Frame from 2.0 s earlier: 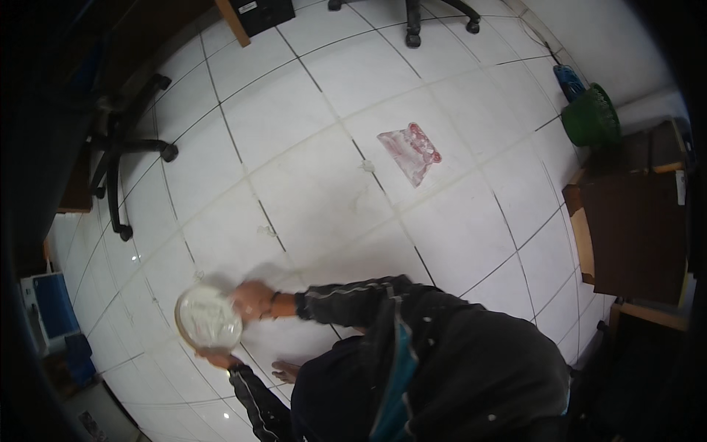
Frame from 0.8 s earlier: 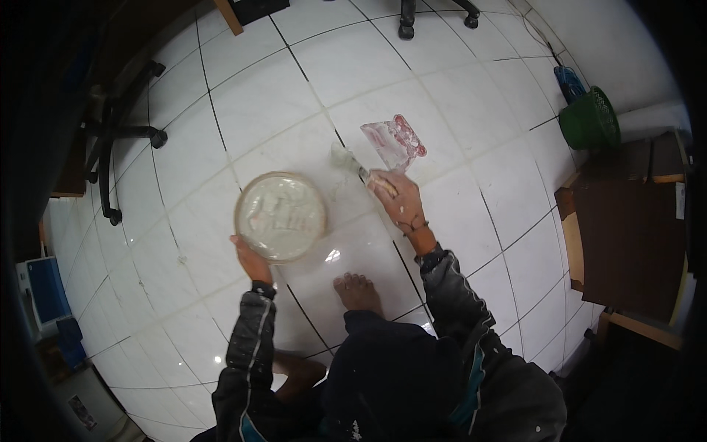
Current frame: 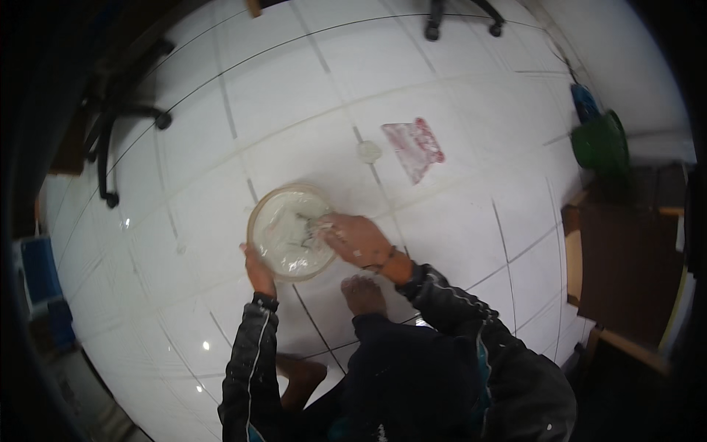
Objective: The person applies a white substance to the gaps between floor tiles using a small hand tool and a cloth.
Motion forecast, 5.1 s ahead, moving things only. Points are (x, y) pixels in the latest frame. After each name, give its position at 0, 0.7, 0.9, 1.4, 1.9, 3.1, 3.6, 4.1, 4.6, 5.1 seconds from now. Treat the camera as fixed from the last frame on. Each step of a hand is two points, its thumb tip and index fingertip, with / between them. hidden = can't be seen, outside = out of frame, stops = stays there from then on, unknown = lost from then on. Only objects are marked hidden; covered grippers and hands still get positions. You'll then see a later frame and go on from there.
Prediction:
round bowl of white grout: (292, 233) (217, 344) (216, 355) (208, 357) stops
small putty knife with wooden handle: (318, 227) (207, 354) stops
red plastic grout spreader: (414, 148) (399, 151) (408, 144) (359, 116) (367, 131) (380, 198) (344, 119) (395, 194) (346, 194) (230, 230)
left hand: (239, 249)/(256, 242) (176, 338)/(190, 333) (182, 355)/(195, 349) (180, 367)/(197, 365) (161, 359)/(171, 357) (208, 371)/(207, 366) (193, 394)/(197, 395) (144, 344)/(146, 342) (160, 336)/(157, 329) (172, 344)/(169, 341)
right hand: (327, 239)/(324, 225) (404, 162)/(429, 135) (409, 146)/(413, 138) (382, 123)/(369, 110) (343, 149)/(361, 123) (408, 205)/(377, 196) (374, 121)/(347, 120) (416, 200)/(395, 183) (338, 207)/(345, 187) (239, 240)/(230, 215)

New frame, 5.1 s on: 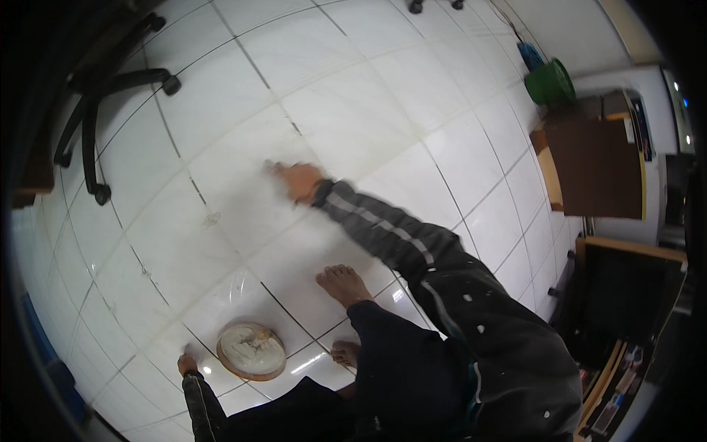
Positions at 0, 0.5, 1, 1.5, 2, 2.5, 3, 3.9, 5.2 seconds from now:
round bowl of white grout: (251, 350) (251, 350) (251, 350) (251, 350) (251, 350) (242, 350) (201, 376) stops
red plastic grout spreader: (278, 173) (339, 158) (295, 151) (310, 109) (308, 162) (198, 245) (208, 209) (232, 232) (125, 241)
left hand: (191, 351)/(186, 350) (202, 353)/(190, 345) (204, 340)/(191, 341) (200, 361)/(199, 347) (211, 346)/(194, 339) (217, 364)/(212, 351) (187, 400)/(180, 392) (210, 402)/(212, 409) (212, 403)/(212, 411)
right hand: (288, 184)/(275, 160) (353, 157)/(325, 162) (288, 156)/(278, 141) (336, 111)/(306, 109) (309, 188)/(306, 155) (208, 253)/(198, 234) (193, 221)/(195, 198) (247, 262)/(239, 238) (142, 228)/(126, 233)

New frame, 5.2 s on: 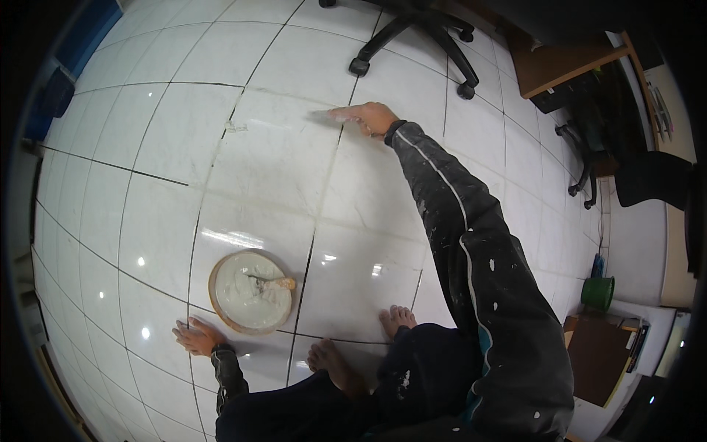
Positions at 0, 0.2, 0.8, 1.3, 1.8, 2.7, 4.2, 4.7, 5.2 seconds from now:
red plastic grout spreader: (329, 116) (352, 156) (322, 151) (312, 136) (271, 119) (232, 151) (249, 94) (408, 148) (386, 118)
left hand: (190, 316)/(176, 321) (192, 317)/(177, 320) (192, 316)/(176, 319) (181, 253)/(169, 253) (188, 249)/(172, 248) (187, 250)/(174, 246) (181, 255)/(173, 251) stops
right hand: (361, 130)/(338, 114) (363, 171)/(343, 162) (335, 159)/(323, 149) (320, 134)/(323, 133) (285, 115)/(264, 115) (248, 159)/(231, 164) (266, 81)/(253, 87) (433, 151)/(410, 148) (391, 125)/(384, 119)

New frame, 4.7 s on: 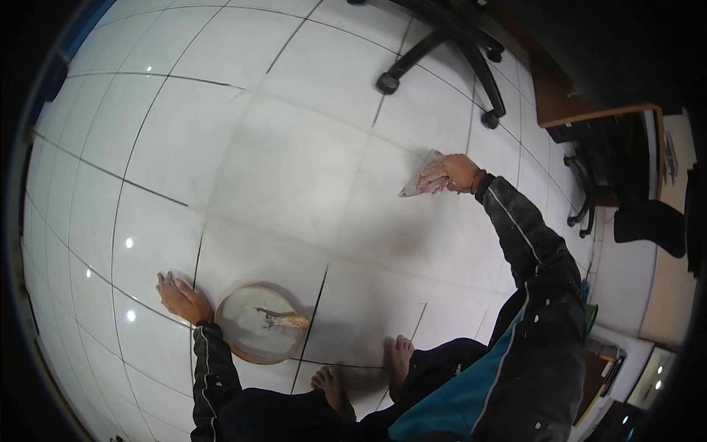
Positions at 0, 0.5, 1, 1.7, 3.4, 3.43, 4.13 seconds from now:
round bowl of white grout: (258, 324) (258, 324) (258, 324) (223, 327) (251, 311) stops
red plastic grout spreader: (423, 177) (406, 144) (321, 289) (369, 217) (429, 269) (428, 275) (406, 280)
left hand: (178, 281)/(168, 273) (178, 277)/(166, 273) (180, 282)/(173, 271) (196, 344)/(192, 334) (291, 363)/(291, 354) (292, 362)/(291, 354) (291, 354)/(292, 343)
right hand: (449, 183)/(426, 177) (411, 153)/(404, 144) (340, 293)/(323, 290) (363, 218)/(353, 210) (447, 284)/(436, 271) (446, 289)/(435, 277) (416, 299)/(414, 283)

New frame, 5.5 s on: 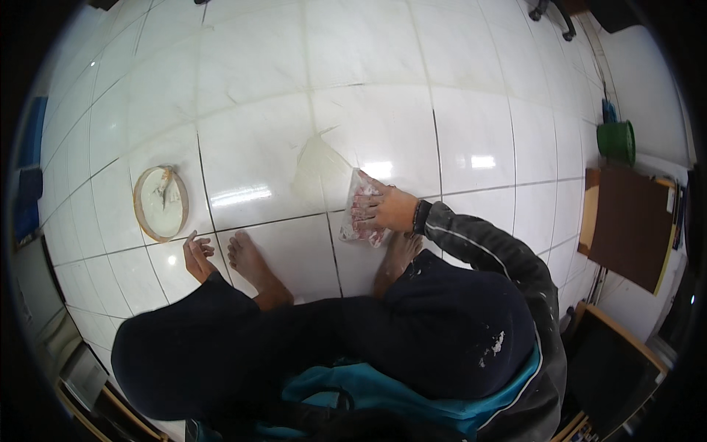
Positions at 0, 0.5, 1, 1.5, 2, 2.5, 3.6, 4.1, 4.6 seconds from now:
red plastic grout spreader: (363, 208) (284, 177) (404, 192) (436, 126) (421, 114) (440, 112) (440, 168) (367, 142) (306, 81)
left hand: (189, 244)/(194, 234) (229, 281)/(228, 268) (185, 261)/(184, 249) (202, 235)/(200, 224) (205, 234)/(202, 224) (215, 218)/(213, 205) (213, 223)/(211, 212) (203, 239)/(203, 228) (210, 238)/(209, 227)
right hand: (367, 214)/(348, 212) (289, 186)/(284, 187) (414, 203)/(403, 205) (419, 130)/(434, 119) (441, 128)/(427, 118) (435, 137)/(443, 118) (459, 184)/(443, 165) (376, 151)/(361, 134) (309, 96)/(301, 83)

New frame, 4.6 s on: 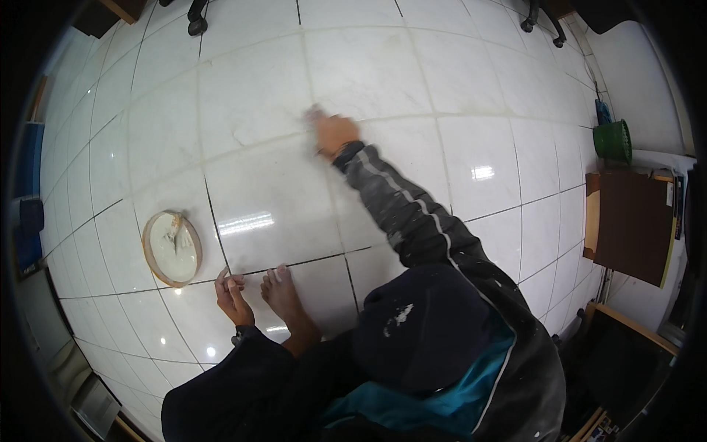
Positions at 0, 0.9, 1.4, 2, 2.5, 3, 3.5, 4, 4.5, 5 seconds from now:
red plastic grout spreader: (315, 117) (350, 160) (230, 200) (249, 194) (158, 91) (177, 89) (350, 31) (464, 126) (487, 245) (200, 62)
left hand: (229, 281)/(227, 269) (225, 278)/(223, 266) (244, 272)/(243, 264) (251, 277)/(248, 270) (247, 226)/(233, 213) (247, 229)/(235, 216) (238, 227)/(228, 217) (236, 225)/(227, 216) (238, 219)/(228, 209) (240, 220)/(228, 210)
right hand: (319, 133)/(309, 119) (371, 175)/(351, 154) (257, 200)/(235, 184) (266, 177)/(247, 184) (167, 76)/(160, 84) (180, 74)/(177, 80) (366, 27)/(349, 28) (482, 134)/(473, 129) (494, 241)/(489, 242) (200, 58)/(202, 58)

